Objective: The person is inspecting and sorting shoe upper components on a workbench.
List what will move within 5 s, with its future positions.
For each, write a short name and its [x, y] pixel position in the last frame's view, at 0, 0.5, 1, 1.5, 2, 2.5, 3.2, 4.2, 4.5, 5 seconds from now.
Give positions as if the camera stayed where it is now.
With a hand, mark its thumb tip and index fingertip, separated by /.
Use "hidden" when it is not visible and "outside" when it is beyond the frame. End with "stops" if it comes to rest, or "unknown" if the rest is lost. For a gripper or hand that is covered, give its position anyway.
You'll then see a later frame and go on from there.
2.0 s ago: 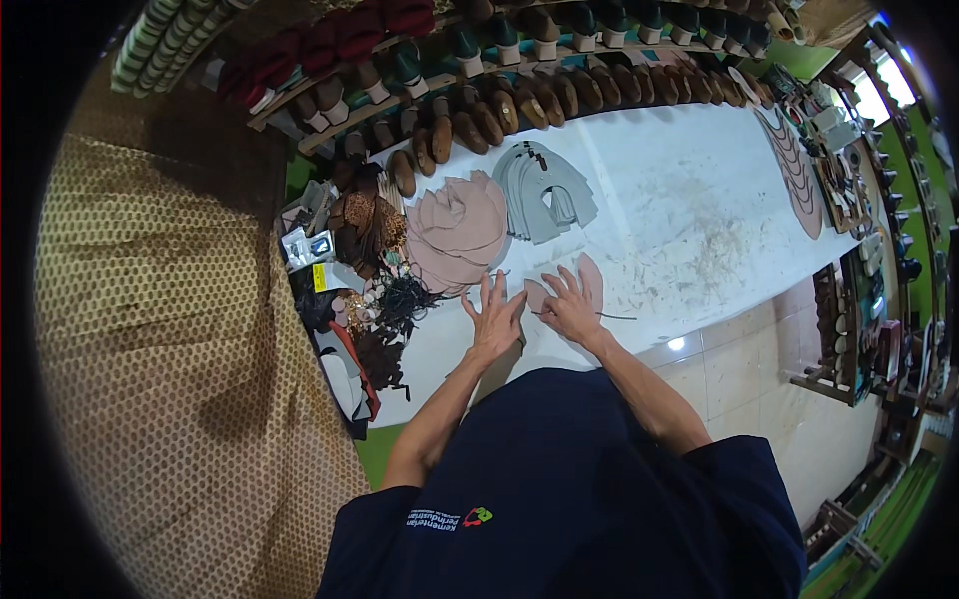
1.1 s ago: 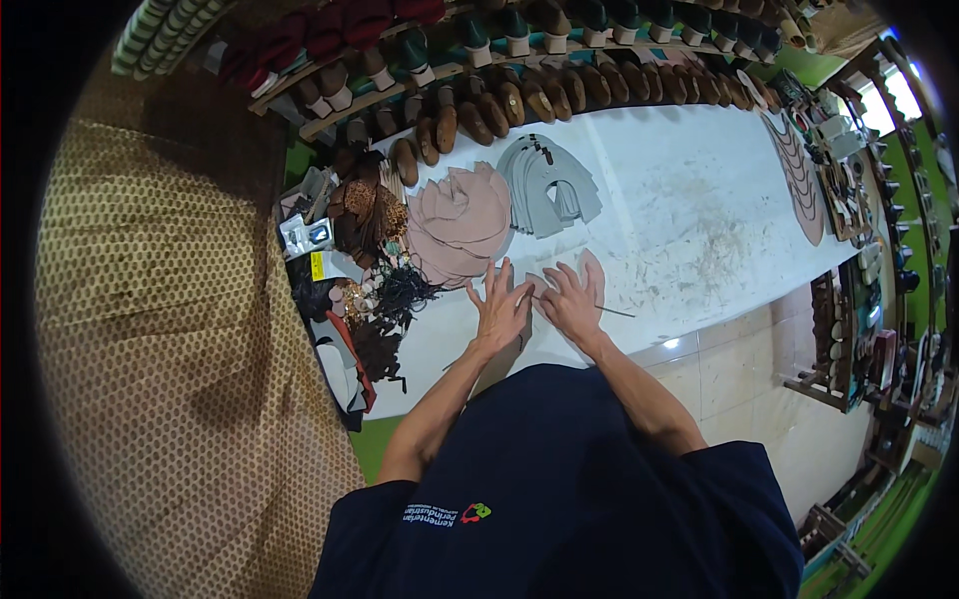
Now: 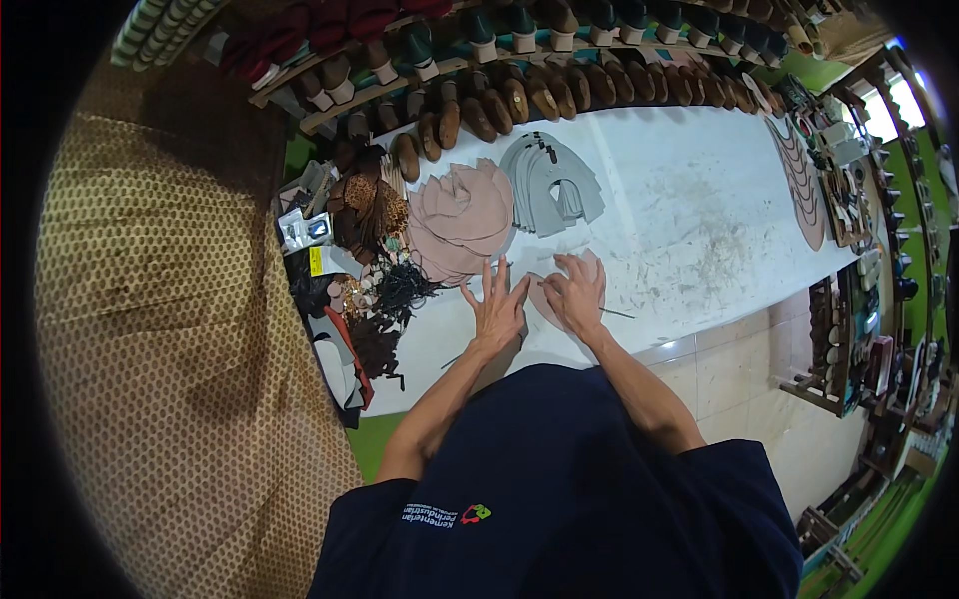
right hand: [547, 286]/[549, 284] [540, 278]/[542, 276] [540, 276]/[543, 275] [552, 280]/[556, 274] [557, 284]/[562, 285] [557, 285]/[562, 287] [553, 289]/[559, 290] [571, 290]/[576, 289] [563, 301]/[568, 303] [561, 302]/[566, 304]

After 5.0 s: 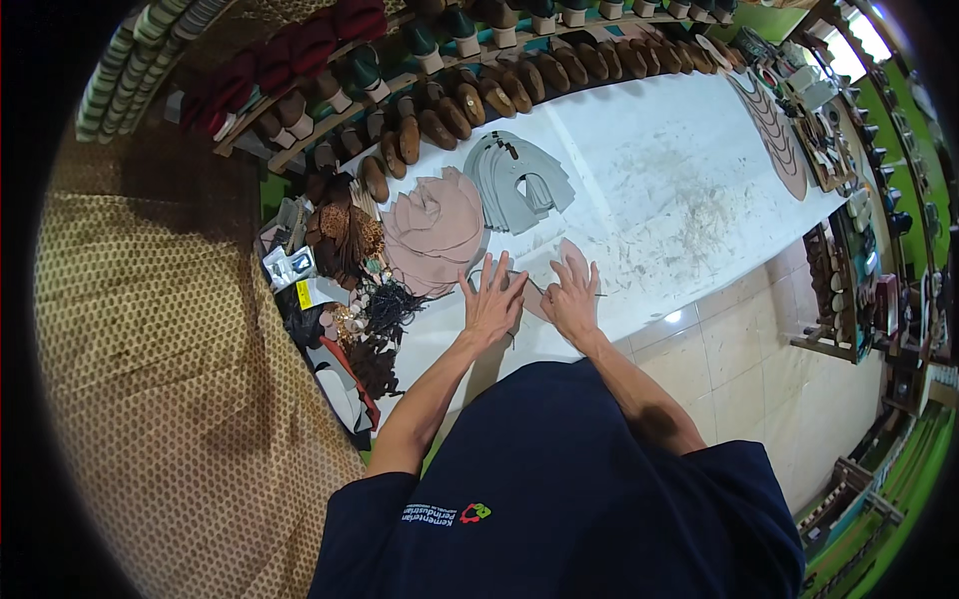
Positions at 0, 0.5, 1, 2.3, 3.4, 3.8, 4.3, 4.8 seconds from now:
right hand: [547, 296]/[552, 297] [545, 296]/[551, 296] [546, 296]/[552, 295] [550, 293]/[554, 290] [574, 305]/[575, 293] [582, 299]/[586, 296] [582, 294]/[585, 285] [567, 294]/[569, 288]

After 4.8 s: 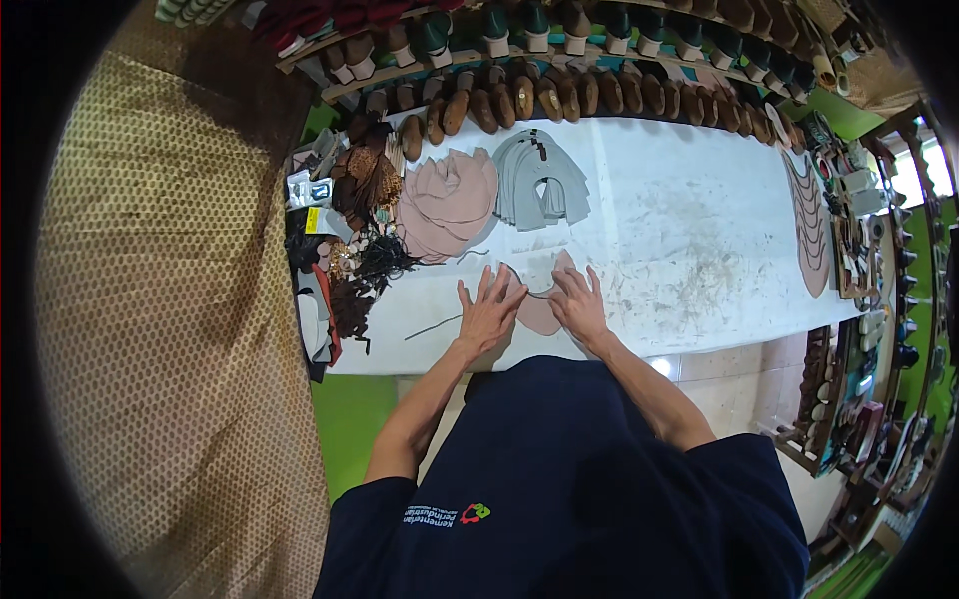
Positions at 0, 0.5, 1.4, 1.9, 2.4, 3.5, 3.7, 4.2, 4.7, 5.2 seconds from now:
right hand: [551, 304]/[555, 299] [547, 305]/[550, 298] [546, 302]/[550, 300] [547, 297]/[550, 297] [549, 300]/[554, 296] [559, 294]/[564, 291] [559, 292]/[564, 289] [558, 290]/[563, 286] [557, 288]/[562, 285] [564, 308]/[574, 295]

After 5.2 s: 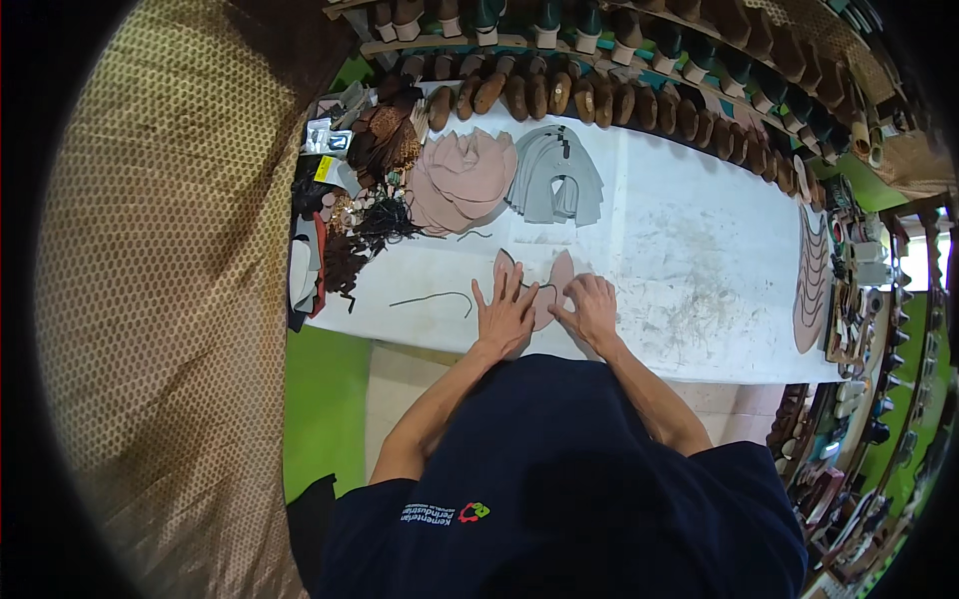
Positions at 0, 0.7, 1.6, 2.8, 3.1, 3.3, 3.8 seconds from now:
right hand: [555, 306]/[568, 295] [577, 280]/[579, 276] [585, 278]/[586, 274] [576, 264]/[577, 257] [579, 266]/[580, 258] [573, 270]/[571, 260] [567, 273]/[568, 269]

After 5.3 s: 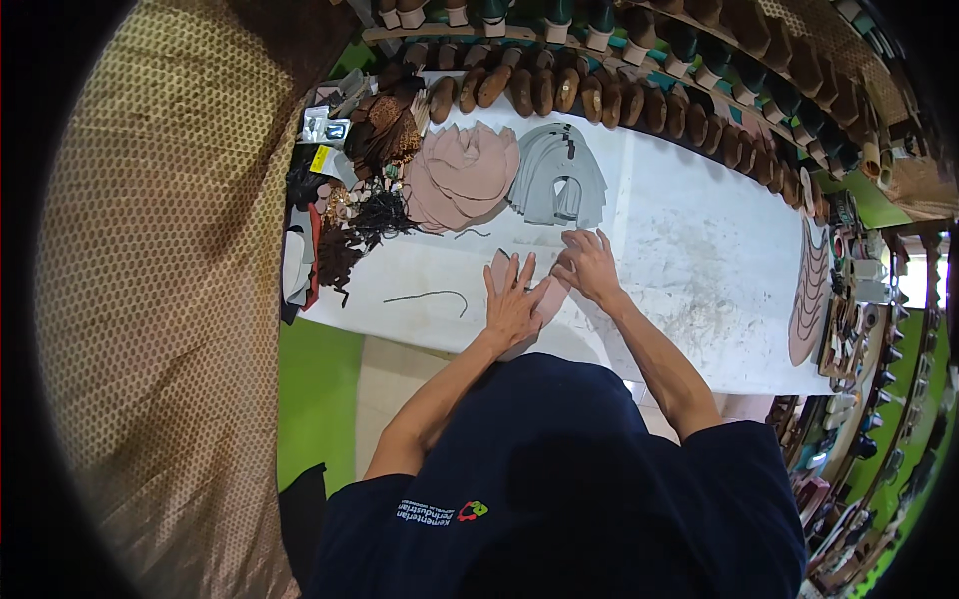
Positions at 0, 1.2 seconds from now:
left hand: [536, 314]/[549, 279] [547, 293]/[553, 270]

